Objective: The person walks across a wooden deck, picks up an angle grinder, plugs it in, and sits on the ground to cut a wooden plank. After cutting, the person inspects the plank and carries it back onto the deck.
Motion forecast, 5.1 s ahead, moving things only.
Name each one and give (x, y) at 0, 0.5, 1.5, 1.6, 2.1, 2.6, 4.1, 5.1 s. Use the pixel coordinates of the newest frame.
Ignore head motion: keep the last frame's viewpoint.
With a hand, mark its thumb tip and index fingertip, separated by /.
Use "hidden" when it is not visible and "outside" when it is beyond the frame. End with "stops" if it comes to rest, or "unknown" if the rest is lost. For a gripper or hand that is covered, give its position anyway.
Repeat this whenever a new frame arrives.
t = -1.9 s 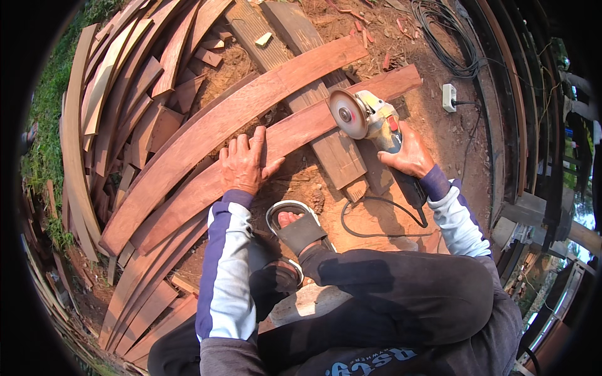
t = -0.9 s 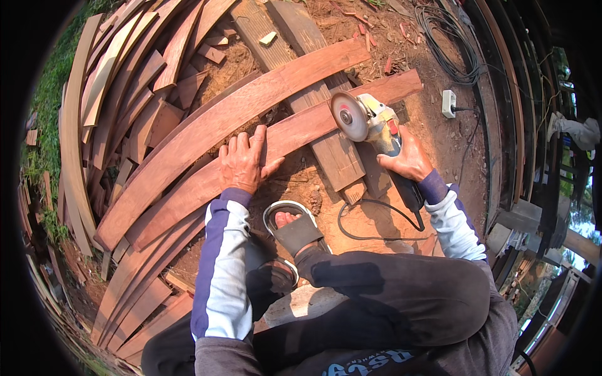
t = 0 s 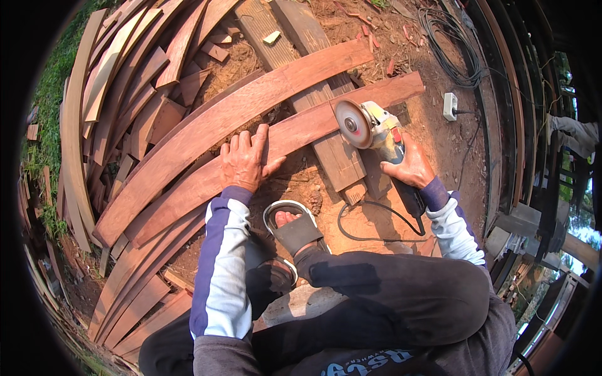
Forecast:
yellow and black angle grinder: (388, 142) (388, 139) (384, 131) (384, 130) (383, 126) (385, 130) (386, 139) (383, 133)
right hand: (385, 164)/(396, 140) (384, 160)/(394, 138) (381, 154)/(393, 133) (381, 153)/(393, 131) (379, 148)/(391, 128) (381, 152)/(393, 132) (383, 160)/(393, 138) (380, 154)/(392, 137)

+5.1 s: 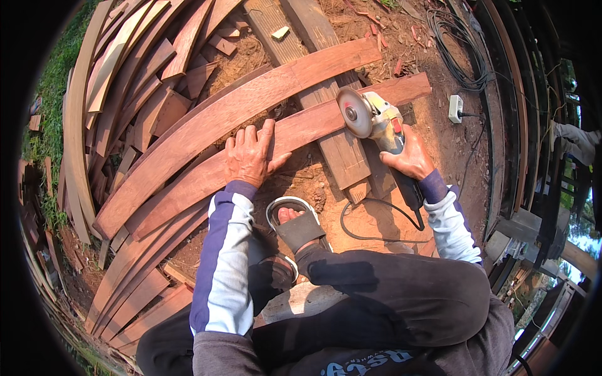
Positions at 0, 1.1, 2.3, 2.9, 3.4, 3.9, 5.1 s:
yellow and black angle grinder: (388, 133) (386, 127) (446, 138) (452, 147) (448, 148) (443, 147) (446, 153)
long reddish wooden plank: (277, 135) (253, 151) (220, 168) (220, 168) (220, 168) (225, 165) (244, 194)
long reddish wooden plank: (227, 106) (227, 106) (227, 106) (227, 106) (227, 106) (227, 106) (265, 122)
short reddish wood offcut: hidden (398, 87) (376, 95) (347, 90) (165, 32) stops
left hand: (285, 154)/(269, 120) (286, 153)/(270, 120) (346, 129)/(335, 94) (334, 106)/(310, 96) (141, 91)/(106, 91) (269, 156)/(263, 124) (236, 160)/(229, 120)
right hand: (385, 154)/(397, 137) (384, 148)/(395, 131) (440, 145)/(442, 138) (446, 150)/(444, 155) (441, 151)/(439, 152) (437, 151)/(434, 152) (440, 156)/(439, 153)

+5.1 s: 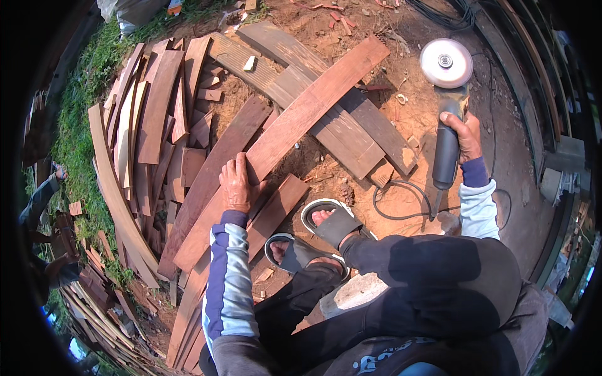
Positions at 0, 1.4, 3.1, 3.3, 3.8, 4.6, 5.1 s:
yellow and black angle grinder: (451, 108) (403, 111) (390, 117) stops
long reddish wooden plank: (273, 144) (281, 153) stops
left hand: (263, 182)/(242, 153) (292, 167)/(265, 143) stops
right hand: (444, 114)/(444, 111) (400, 132)/(405, 109) (397, 141)/(404, 114) (396, 141)/(403, 114) (396, 142)/(403, 114) (396, 141)/(401, 112) (395, 137)/(402, 113)

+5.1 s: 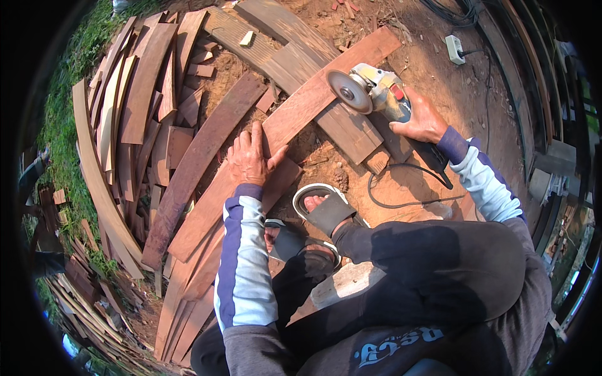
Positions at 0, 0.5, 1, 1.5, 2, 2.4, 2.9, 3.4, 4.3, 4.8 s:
yellow and black angle grinder: (389, 100) (388, 97) (387, 95) (386, 94) (385, 92) (384, 90) (383, 88) (381, 87) (380, 85) (379, 82)
right hand: (395, 123)/(403, 99) (394, 121)/(400, 95) (392, 119)/(401, 95) (391, 117)/(397, 92) (390, 116)/(395, 90) (388, 114)/(394, 90) (387, 113)/(394, 89) (385, 110)/(393, 86) (383, 107)/(390, 83) (382, 104)/(389, 80)

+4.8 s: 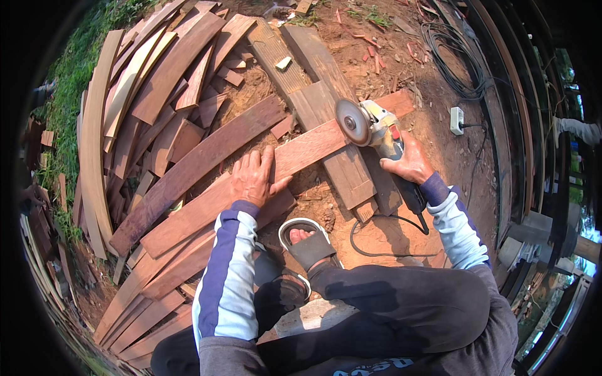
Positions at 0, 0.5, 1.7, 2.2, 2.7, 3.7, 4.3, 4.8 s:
yellow and black angle grinder: (387, 139) (386, 136) (394, 153) (394, 154) (390, 147) (385, 137) (389, 144) (394, 155)
right hand: (385, 160)/(395, 139) (384, 157)/(394, 139) (392, 175)/(402, 153) (391, 174)/(401, 152) (388, 168)/(397, 147) (384, 159)/(394, 139) (388, 166)/(397, 145) (392, 175)/(401, 153)

